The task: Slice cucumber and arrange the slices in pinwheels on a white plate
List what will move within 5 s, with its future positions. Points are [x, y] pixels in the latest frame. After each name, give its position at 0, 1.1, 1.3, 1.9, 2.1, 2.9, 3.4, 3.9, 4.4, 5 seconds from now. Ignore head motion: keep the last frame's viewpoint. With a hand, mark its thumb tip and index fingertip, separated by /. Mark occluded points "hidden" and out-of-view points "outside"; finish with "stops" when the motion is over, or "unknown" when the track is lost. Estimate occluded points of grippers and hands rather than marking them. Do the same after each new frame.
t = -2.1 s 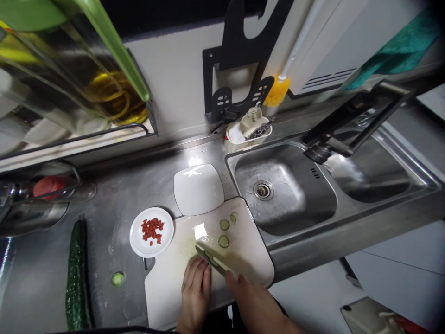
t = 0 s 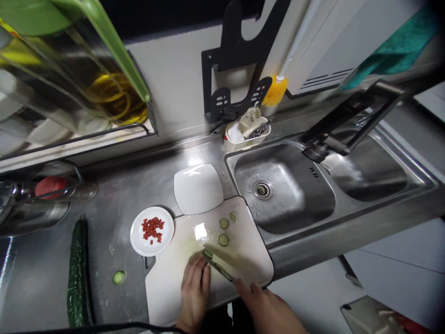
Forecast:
kitchen knife: [220, 266] [213, 258] [211, 256] [215, 255] [218, 263] [220, 268] [218, 266] [214, 260] [210, 256] [224, 244]
cucumber slice: [223, 239] [223, 239] [223, 239] [223, 239] [223, 239] [223, 239] [223, 239] [223, 239] [223, 239] [233, 233]
cucumber slice: hidden hidden hidden hidden hidden hidden hidden hidden [211, 251] [224, 238]
right hand: [263, 300]/[237, 289] [246, 286]/[230, 283] [241, 282]/[226, 278] [252, 286]/[233, 278] [258, 298]/[235, 286] [263, 305]/[238, 290] [255, 297]/[236, 293] [247, 291]/[231, 286] [240, 282]/[225, 278] [255, 275]/[236, 260]

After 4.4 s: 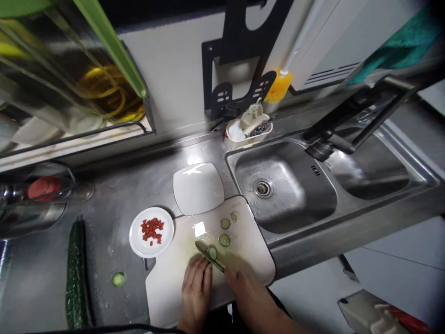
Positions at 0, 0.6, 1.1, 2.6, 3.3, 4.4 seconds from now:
kitchen knife: [211, 257] [225, 244] [220, 268] [213, 259] [208, 255] [221, 271]
cucumber slice: [225, 240] [234, 234] stops
cucumber slice: [212, 252] [225, 239] stops
right hand: [242, 284]/[227, 279] [257, 276]/[237, 261] [262, 303]/[238, 292] [247, 292]/[230, 289] [238, 282]/[225, 276] [267, 309]/[241, 297]

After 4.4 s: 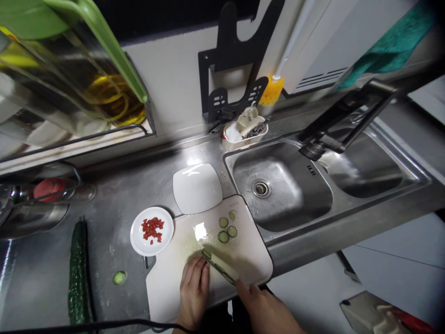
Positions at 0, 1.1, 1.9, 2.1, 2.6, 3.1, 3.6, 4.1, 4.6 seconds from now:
kitchen knife: [220, 267] [213, 259] [208, 253] [207, 252] [217, 256] [218, 260] [217, 265] stops
left hand: [204, 269]/[207, 260] [204, 267]/[207, 260] [205, 268]/[209, 259] [204, 268]/[208, 258] [204, 267]/[207, 257] [202, 266]/[200, 253] [201, 268]/[204, 259] stops
right hand: [264, 303]/[240, 293] [246, 288]/[232, 287] [235, 280]/[222, 274] [234, 279]/[223, 273] [253, 288]/[234, 278] [258, 296]/[237, 285] [254, 296]/[236, 291] stops

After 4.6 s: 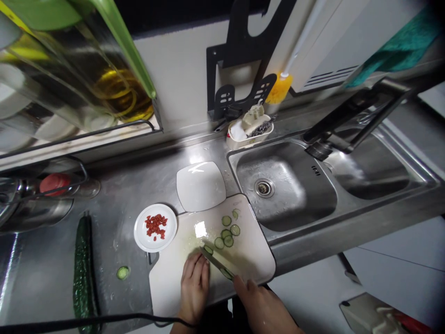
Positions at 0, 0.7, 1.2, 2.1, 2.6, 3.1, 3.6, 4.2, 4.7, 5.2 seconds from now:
kitchen knife: [219, 263] [215, 258] [213, 256] [209, 252] [207, 250] [208, 250] [210, 255] [224, 244] [234, 246] [242, 265]
short cucumber piece: [204, 260] [204, 260] [203, 261] [202, 260] [202, 261] [180, 270] [151, 274] [148, 282] stops
cucumber slice: hidden hidden hidden hidden hidden hidden [215, 260] [227, 253] [232, 251] [227, 250]
left hand: [203, 264]/[207, 256] [202, 263]/[207, 256] [203, 264]/[207, 257] [203, 263]/[207, 255] [203, 263]/[207, 255] [183, 270]/[179, 258] [157, 272]/[144, 264] [221, 283]/[226, 264] [236, 274]/[244, 253] [234, 269]/[239, 246]
right hand: [257, 295]/[239, 288] [251, 288]/[235, 288] [246, 284]/[233, 284] [239, 275]/[228, 275] [235, 270]/[226, 270] [237, 271]/[226, 266] [245, 274]/[229, 266] [258, 269]/[241, 257] [270, 272]/[249, 259] [273, 285]/[253, 276]

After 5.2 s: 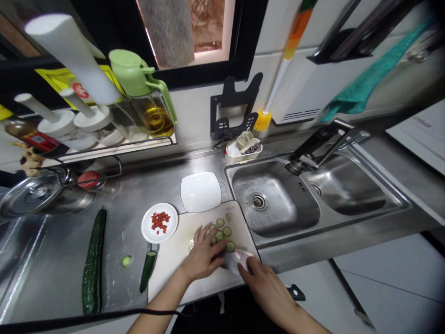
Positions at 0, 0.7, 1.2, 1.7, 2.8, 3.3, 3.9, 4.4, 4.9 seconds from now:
kitchen knife: [230, 258] [231, 260] [235, 261] [216, 259] [209, 258] [217, 265] [220, 265] stops
cucumber slice: [219, 245] [213, 244] [212, 241] [196, 246] [195, 247] [195, 246] [174, 246] stops
left hand: [222, 260]/[228, 241] [202, 253]/[209, 241] [205, 245]/[210, 240] [190, 249]/[193, 250] [188, 247]/[191, 249] [188, 248]/[192, 249] [168, 250]/[170, 248] [208, 244]/[211, 239] [209, 244]/[211, 242]
right hand: [255, 276]/[238, 267] [263, 280]/[246, 271] [266, 284]/[250, 276] [238, 277]/[231, 279] [232, 282]/[219, 274] [245, 290]/[232, 281] [248, 289]/[236, 284] stops

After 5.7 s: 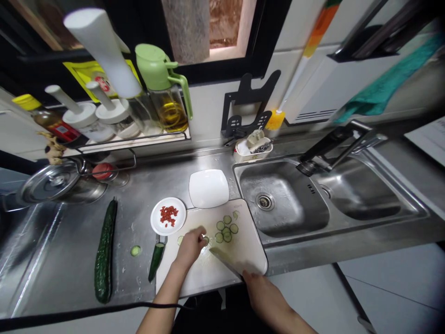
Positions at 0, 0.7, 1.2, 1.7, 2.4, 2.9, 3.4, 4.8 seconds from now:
kitchen knife: [227, 261] [222, 253] [220, 250] [218, 251] [218, 252] [224, 258] [228, 259] [229, 260]
cucumber slice: [205, 239] [204, 240] [204, 239] [205, 239] [204, 239] [205, 239] [185, 241] [182, 240]
left hand: [205, 240]/[208, 236] [198, 241]/[201, 237] [197, 240]/[198, 233] [196, 239]/[198, 233] [197, 239]/[199, 233] [199, 239]/[202, 239] [178, 242]/[181, 243] [215, 239]/[217, 236]
right hand: [256, 286]/[244, 282] [249, 274]/[237, 270] [246, 272]/[235, 268] [241, 271]/[231, 267] [240, 275]/[229, 267] [249, 285]/[237, 273] [255, 285]/[242, 279] [254, 282]/[242, 276]

